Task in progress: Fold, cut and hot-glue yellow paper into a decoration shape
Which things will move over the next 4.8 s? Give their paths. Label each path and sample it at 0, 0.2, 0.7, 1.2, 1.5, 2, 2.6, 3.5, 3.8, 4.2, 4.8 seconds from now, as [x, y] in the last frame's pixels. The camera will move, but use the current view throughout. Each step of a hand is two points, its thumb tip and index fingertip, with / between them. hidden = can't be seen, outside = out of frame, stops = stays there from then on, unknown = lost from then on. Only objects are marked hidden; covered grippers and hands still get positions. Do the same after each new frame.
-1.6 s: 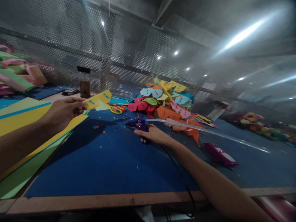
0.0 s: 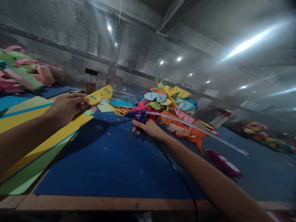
yellow paper cutout with blue dots: [99, 96] [97, 92] [95, 89] [96, 91] [97, 91] [102, 97] [105, 101] [106, 102] [106, 103] [113, 110] [120, 119]
blue hot glue gun with long glue stick: [139, 115] [134, 113] [126, 111] [131, 111] [129, 112] [137, 120] [135, 121] [136, 120] [139, 120] [144, 122] [139, 134]
left hand: [89, 99]/[85, 96] [86, 97]/[83, 94] [85, 95]/[82, 93] [85, 96]/[82, 94] [86, 97]/[83, 94] [91, 101]/[88, 98] [94, 104]/[92, 102] [95, 105]/[94, 103] [97, 107]/[95, 104] [104, 112]/[101, 110] [110, 120]/[108, 118]
right hand: [130, 121]/[132, 127] [126, 118]/[126, 118] [120, 116]/[122, 117] [123, 116]/[124, 116] [122, 118]/[121, 116] [130, 125]/[132, 128] [127, 126]/[132, 130] [128, 125]/[133, 129] [131, 125]/[137, 131] [133, 129]/[138, 135] [128, 142]/[137, 145]

